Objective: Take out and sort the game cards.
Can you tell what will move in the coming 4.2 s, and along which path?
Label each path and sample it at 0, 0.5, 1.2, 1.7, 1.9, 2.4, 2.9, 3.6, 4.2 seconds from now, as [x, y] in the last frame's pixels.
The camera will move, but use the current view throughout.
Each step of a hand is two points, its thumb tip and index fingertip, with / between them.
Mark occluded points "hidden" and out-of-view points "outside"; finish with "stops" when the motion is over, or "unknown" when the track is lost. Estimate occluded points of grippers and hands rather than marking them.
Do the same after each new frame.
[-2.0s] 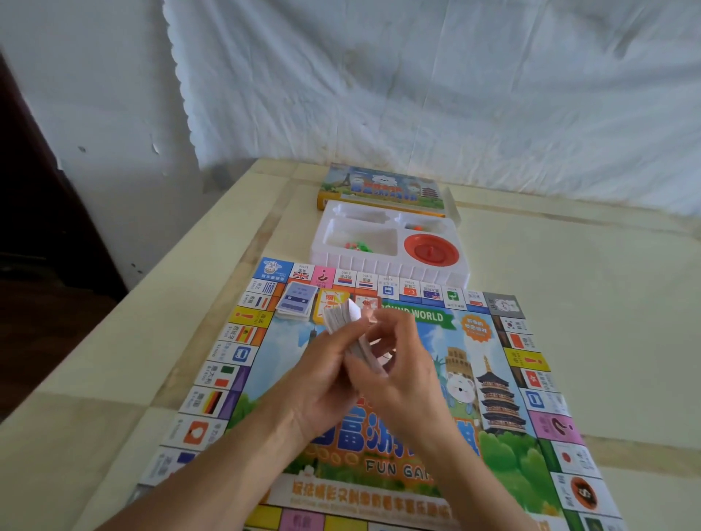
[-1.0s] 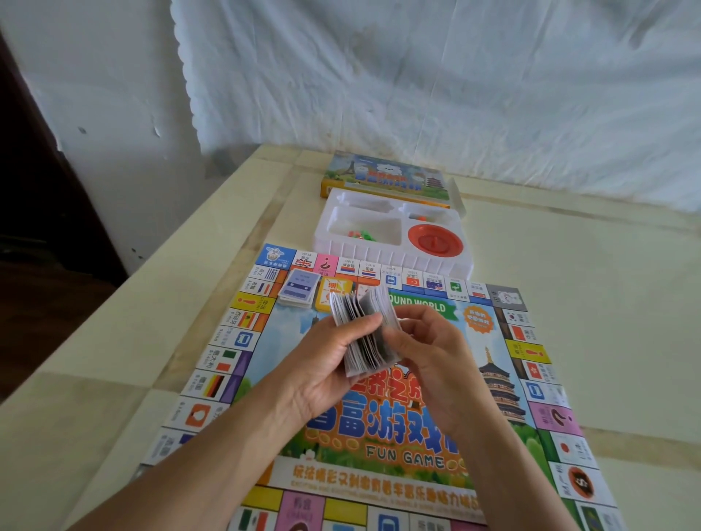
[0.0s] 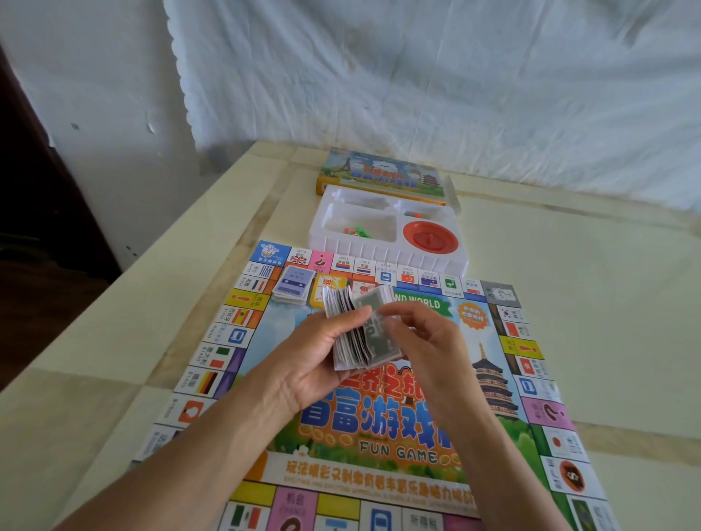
right hand: [387, 320]/[376, 311] [383, 323]/[375, 315] [379, 319]/[384, 338] [386, 315]/[383, 330] [374, 319]/[374, 342] [369, 329]/[361, 337] [379, 326]/[369, 340] [356, 337]/[358, 338] [375, 326]/[362, 336]

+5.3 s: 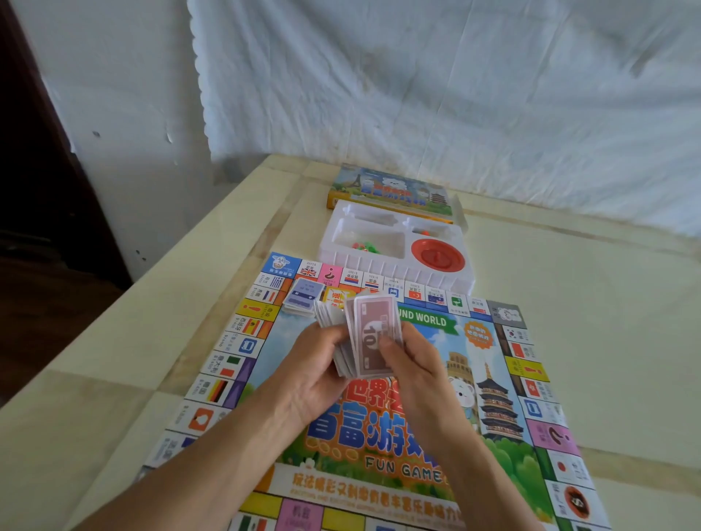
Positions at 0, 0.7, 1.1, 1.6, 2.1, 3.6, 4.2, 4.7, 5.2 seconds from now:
thick stack of mixed play money: [337, 334] [342, 336] [353, 329] [360, 337] [357, 338] [359, 355] [336, 342] [341, 344] [342, 346]
small bunch of pink play money: [376, 335] [383, 338] [392, 382] [393, 384] [405, 370] [407, 362] [411, 317] [409, 325] [406, 325]
left hand: [365, 320]/[387, 315] [368, 307]/[380, 316] [370, 338]/[381, 328] [379, 344]/[389, 341] [388, 340]/[394, 346] [399, 359]/[401, 352] [364, 341]/[366, 331] [368, 344]/[370, 334] [374, 346]/[373, 337]
right hand: [381, 334]/[361, 332] [389, 333]/[367, 335] [407, 386]/[408, 380] [407, 381]/[409, 385] [420, 375]/[424, 389] [411, 364]/[408, 365] [417, 322]/[420, 327] [429, 321]/[430, 317] [427, 319]/[422, 315]

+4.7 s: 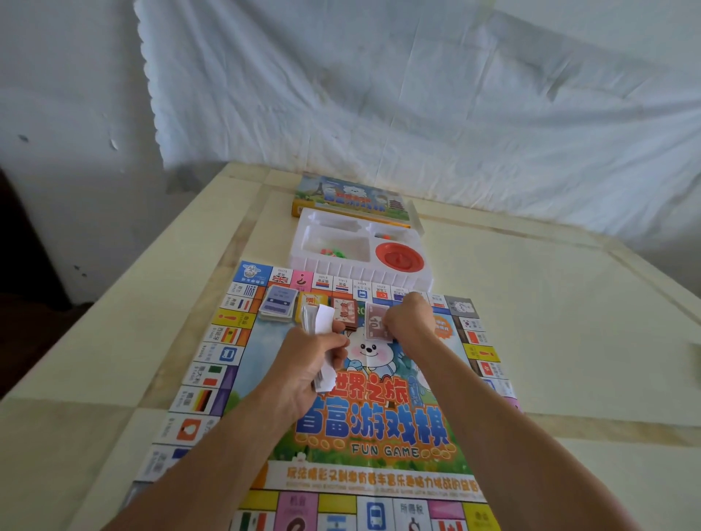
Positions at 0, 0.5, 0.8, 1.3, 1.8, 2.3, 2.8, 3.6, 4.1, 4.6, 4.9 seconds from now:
thick stack of mixed play money: [321, 344] [323, 346] [332, 340] [341, 343] [341, 343] [336, 345] [339, 341] [341, 344] stops
left hand: [346, 341]/[348, 332] [352, 342]/[351, 334] [338, 304]/[354, 316] [349, 314]/[365, 321] [349, 314]/[361, 323] [361, 326]/[363, 331] [356, 325]/[360, 323] [350, 310]/[368, 319] [352, 315]/[364, 319] [352, 313]/[359, 316] [355, 314]/[364, 319]
right hand: [396, 317]/[398, 313] [395, 316]/[390, 312] [350, 325]/[353, 329] [366, 341]/[366, 321] [372, 342]/[362, 330] [353, 347]/[354, 329] [374, 345]/[365, 324] [357, 345]/[357, 324] [365, 343]/[354, 323] [363, 344]/[360, 344] [357, 343]/[355, 349]

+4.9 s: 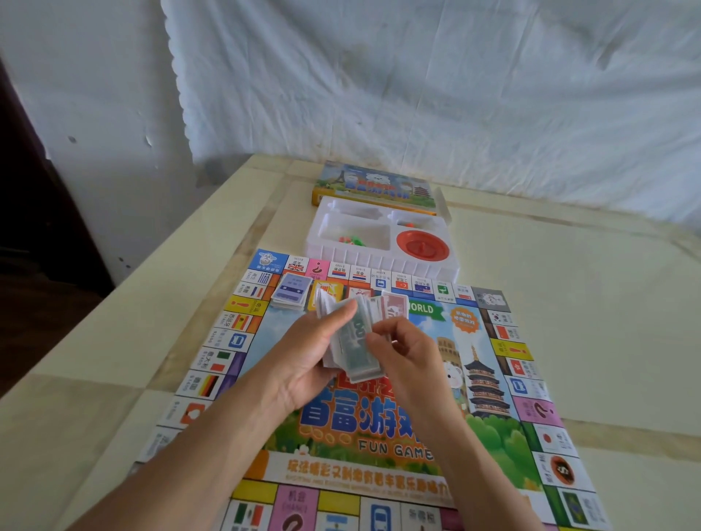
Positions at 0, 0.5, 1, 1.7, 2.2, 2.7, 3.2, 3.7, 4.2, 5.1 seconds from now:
thick stack of mixed play money: [352, 335] [352, 333] [348, 332] [349, 332] [347, 331] [363, 328] [361, 330] [362, 324] stops
left hand: [365, 301]/[376, 308] [350, 300]/[376, 305] [369, 319]/[377, 311] [356, 314]/[371, 305] [353, 327]/[361, 301] [358, 306]/[385, 304] [370, 327]/[383, 318] [371, 332]/[371, 308] [371, 324]/[378, 302] [364, 314]/[376, 302]
right hand: [367, 333]/[365, 339] [376, 333]/[369, 345] [358, 333]/[355, 338] [372, 328]/[362, 328] [363, 336]/[373, 302] [380, 329]/[381, 319] [385, 328]/[383, 322] [388, 327]/[381, 309] [386, 330]/[379, 312] [391, 326]/[388, 306]

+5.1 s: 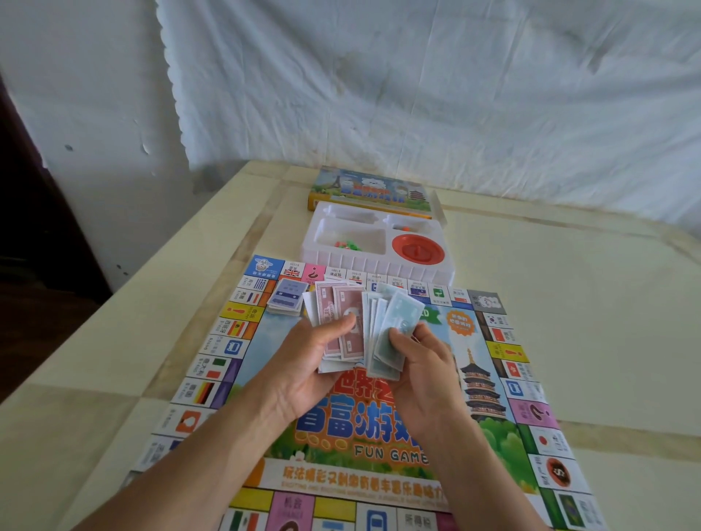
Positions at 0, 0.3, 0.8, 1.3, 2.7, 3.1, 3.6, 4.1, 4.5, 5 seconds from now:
thick stack of mixed play money: [359, 328] [345, 324] [352, 338] [342, 339] [339, 336] [337, 336] [340, 339] [331, 336] stops
small bunch of pink play money: hidden hidden hidden [382, 324] [391, 319] [393, 318] [404, 318] [385, 323] stops
left hand: [359, 319]/[371, 307] [353, 317]/[368, 302] [369, 329]/[381, 323] [368, 331]/[381, 326] [372, 333]/[374, 331] [370, 334]/[372, 329] [366, 333]/[374, 336] [369, 325]/[369, 320] [365, 323]/[367, 327] [367, 327]/[363, 322]
right hand: [386, 330]/[383, 310] [400, 328]/[397, 314] [387, 319]/[386, 324] [384, 328]/[382, 338] [386, 324]/[376, 320] [388, 323]/[382, 320] [393, 326]/[383, 315] [377, 332]/[368, 326] stops

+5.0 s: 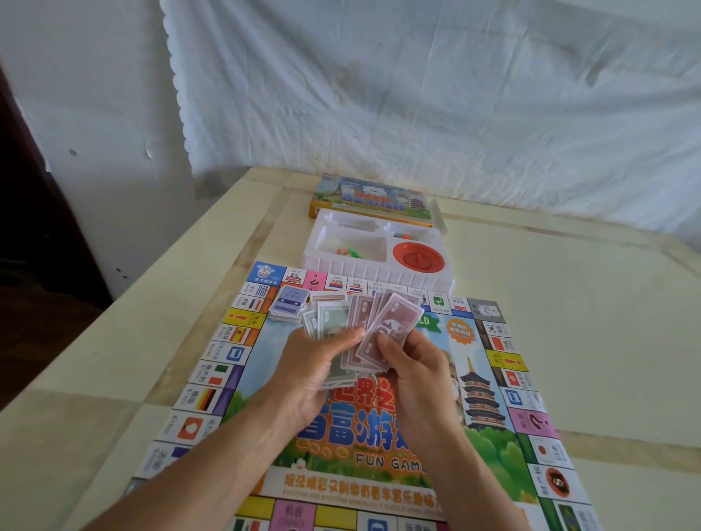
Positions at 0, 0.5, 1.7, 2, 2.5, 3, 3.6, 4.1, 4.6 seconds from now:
thick stack of mixed play money: [332, 342] [331, 341] [351, 340] [352, 340] [345, 339] [353, 348] [312, 327] [318, 330] [332, 334]
small bunch of pink play money: [384, 330] [386, 330] [404, 409] [402, 400] [419, 380] [394, 349] [404, 312] [391, 324] [391, 327]
left hand: [368, 335]/[364, 331] [366, 326]/[363, 325] [367, 326]/[365, 325] [368, 327]/[366, 327] [362, 322]/[360, 323] [378, 335]/[376, 336] [334, 312]/[326, 302] [338, 316]/[329, 307] [358, 324]/[356, 312]
right hand: [379, 337]/[369, 333] [382, 336]/[371, 330] [405, 421]/[419, 412] [403, 403]/[408, 406] [425, 385]/[422, 398] [397, 354]/[387, 361] [411, 321]/[419, 327] [401, 327]/[411, 328] [398, 300]/[404, 313]

